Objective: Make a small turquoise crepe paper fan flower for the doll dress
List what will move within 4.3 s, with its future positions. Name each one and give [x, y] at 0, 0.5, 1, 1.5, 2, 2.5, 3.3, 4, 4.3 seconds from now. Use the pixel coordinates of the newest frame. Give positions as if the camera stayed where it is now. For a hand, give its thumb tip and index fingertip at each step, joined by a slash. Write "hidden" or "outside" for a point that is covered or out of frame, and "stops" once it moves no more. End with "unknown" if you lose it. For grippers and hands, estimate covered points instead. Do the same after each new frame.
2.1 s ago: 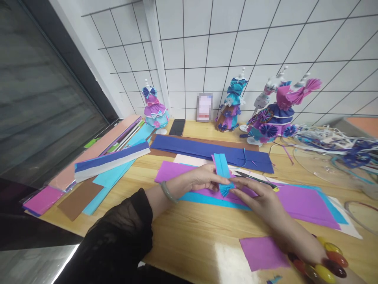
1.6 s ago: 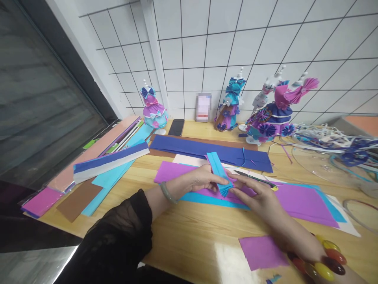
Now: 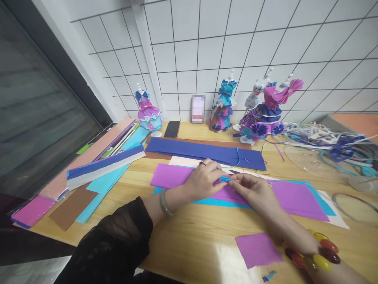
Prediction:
pleated turquoise crepe paper strip: [224, 179] [228, 178] [228, 179] [228, 179] [227, 178] [229, 178] [229, 180] [230, 168] [229, 168]
right hand: [230, 182]/[229, 181] [232, 183]/[226, 173] [232, 182]/[229, 184] [232, 182]/[230, 187] [232, 183]/[228, 182] [234, 182]/[230, 180] [233, 183]/[227, 176] [238, 182]/[234, 177] [236, 182]/[233, 178]

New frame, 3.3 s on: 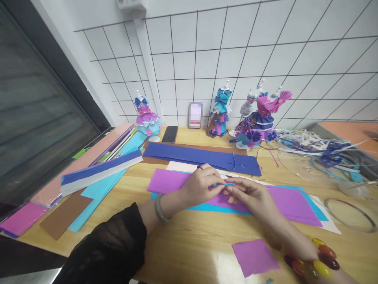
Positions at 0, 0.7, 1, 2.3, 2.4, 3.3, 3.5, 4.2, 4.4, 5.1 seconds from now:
pleated turquoise crepe paper strip: [226, 185] [226, 174] [225, 173] [224, 172] [224, 172] [222, 172] [219, 172] [222, 174] [223, 177] [223, 178]
left hand: [225, 185]/[226, 187] [227, 188]/[228, 179] [226, 186]/[227, 184] [225, 185]/[225, 185] [225, 185]/[224, 185] [227, 189]/[228, 180] stops
right hand: [229, 189]/[224, 182] [234, 187]/[230, 183] [232, 188]/[229, 184] [232, 187]/[232, 185] [231, 187]/[232, 185] [229, 188]/[227, 183] [228, 189]/[225, 183] [231, 187]/[224, 182] [231, 186]/[224, 183] [229, 187]/[226, 186]

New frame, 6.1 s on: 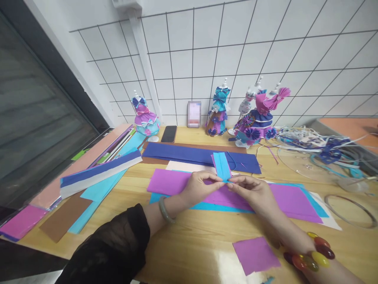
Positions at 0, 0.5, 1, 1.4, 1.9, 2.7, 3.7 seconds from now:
pleated turquoise crepe paper strip: [222, 167] [220, 173] [216, 173] [216, 174] [217, 173] [220, 171] [221, 169]
left hand: [224, 185]/[223, 183] [219, 173]/[214, 171] [221, 182]/[214, 164] [222, 182]/[214, 163] [222, 182]/[213, 161] [225, 188]/[212, 159] [224, 184]/[221, 165]
right hand: [229, 185]/[229, 183] [227, 189]/[225, 188] [225, 191]/[223, 189] [225, 191]/[222, 188] [225, 190]/[223, 189] [228, 186]/[227, 181] [228, 185]/[225, 178]

